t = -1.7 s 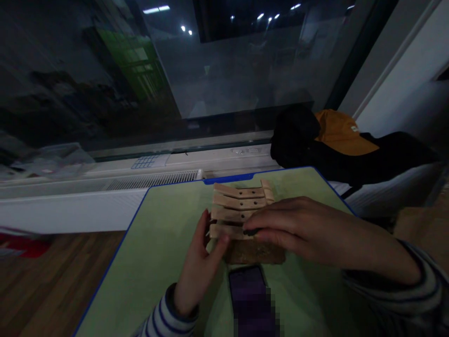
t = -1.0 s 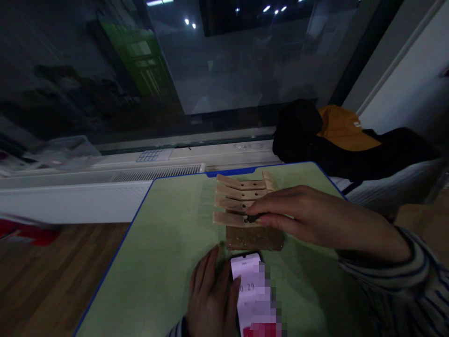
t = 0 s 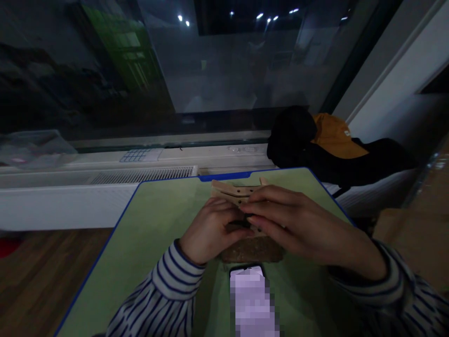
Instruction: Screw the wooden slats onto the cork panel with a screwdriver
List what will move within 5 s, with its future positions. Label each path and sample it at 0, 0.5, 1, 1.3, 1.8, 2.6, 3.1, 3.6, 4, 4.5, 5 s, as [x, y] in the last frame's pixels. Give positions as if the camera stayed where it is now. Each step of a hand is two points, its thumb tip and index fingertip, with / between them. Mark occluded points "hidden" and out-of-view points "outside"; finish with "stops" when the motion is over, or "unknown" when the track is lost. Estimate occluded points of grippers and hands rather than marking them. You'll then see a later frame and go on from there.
left hand: [252, 234]/[250, 221] [253, 230]/[253, 223] [249, 227]/[252, 224] [249, 229]/[251, 226] [248, 231]/[254, 232] [249, 228]/[255, 223] [250, 229]/[255, 226] [249, 226]/[251, 222] [245, 228]/[251, 228] [246, 230]/[250, 225] [225, 244]/[237, 227]
right hand: [257, 223]/[242, 216] [250, 222]/[248, 216] [255, 222]/[239, 220] [248, 222]/[242, 220] [243, 231]/[234, 223] [245, 223]/[242, 216] [245, 230]/[236, 222] [246, 221]/[234, 206] [240, 224]/[241, 217] [248, 228]/[230, 213] [244, 229]/[235, 218]

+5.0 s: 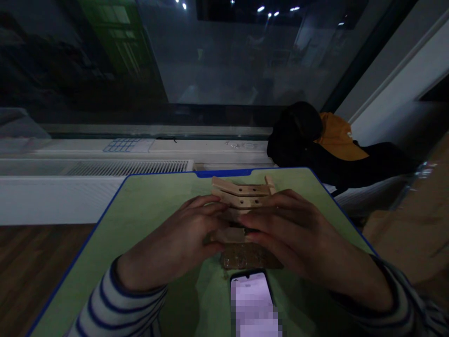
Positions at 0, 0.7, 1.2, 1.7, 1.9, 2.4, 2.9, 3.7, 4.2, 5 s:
left hand: [225, 249]/[240, 230] [229, 241]/[241, 231] [224, 240]/[244, 231] [223, 240]/[240, 228] [224, 239]/[243, 228] [222, 241]/[240, 224] [250, 235]/[253, 226] [250, 232]/[255, 224] [247, 234]/[252, 228] [253, 234]/[254, 227]
right hand: [252, 236]/[242, 222] [259, 240]/[235, 218] [253, 237]/[235, 211] [252, 236]/[239, 215] [249, 236]/[236, 212] [258, 242]/[233, 222] [254, 236]/[240, 207] [249, 234]/[241, 220] [256, 244]/[234, 219] [266, 234]/[246, 223]

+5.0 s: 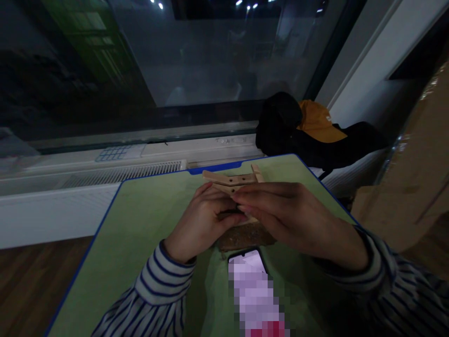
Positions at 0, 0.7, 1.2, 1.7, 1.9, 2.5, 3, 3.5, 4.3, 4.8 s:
black-handled screwdriver: hidden hidden hidden [232, 202] [232, 202] [235, 198] [236, 203] [246, 199] [335, 233] [312, 243]
left hand: [243, 216]/[244, 210] [245, 215]/[248, 211] [241, 216]/[244, 209] [239, 216]/[244, 217] [240, 217]/[247, 214] [240, 217]/[246, 214] [237, 215]/[245, 211] [231, 217]/[239, 208] [201, 222]/[194, 208] [210, 228]/[201, 213]
right hand: [250, 210]/[232, 203] [244, 213]/[224, 198] [242, 209]/[233, 200] [246, 210]/[229, 198] [246, 211]/[232, 202] [247, 205]/[239, 203] [240, 209]/[232, 201] [252, 205]/[238, 188] [349, 246]/[355, 238] [321, 257]/[316, 246]

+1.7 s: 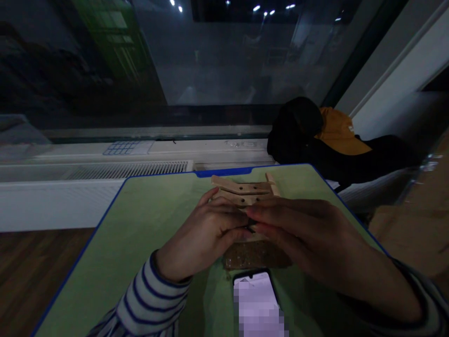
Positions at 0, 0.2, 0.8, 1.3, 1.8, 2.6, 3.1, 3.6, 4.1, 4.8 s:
black-handled screwdriver: [251, 223] [251, 223] [253, 217] [254, 223] [270, 222] [366, 266] [331, 270] [334, 274] stops
cork panel with wooden slats: [248, 220] [248, 220] [248, 220] [248, 223] [250, 226] [249, 221] [245, 217] [246, 219] [249, 218] [248, 204]
left hand: [250, 232]/[256, 233] [251, 233]/[259, 230] [251, 233]/[257, 230] [247, 230]/[256, 226] [241, 232]/[251, 223] [207, 234]/[199, 216] [215, 241]/[206, 221] [222, 241]/[220, 227] [226, 236]/[228, 229] [216, 220]/[216, 215]
right hand: [262, 230]/[244, 214] [263, 231]/[247, 219] [264, 224]/[254, 219] [255, 227]/[245, 216] [270, 225]/[255, 203] [381, 284]/[389, 273] [340, 288]/[333, 273] [309, 259]/[301, 231] [279, 218]/[270, 196] [276, 186]/[269, 179]

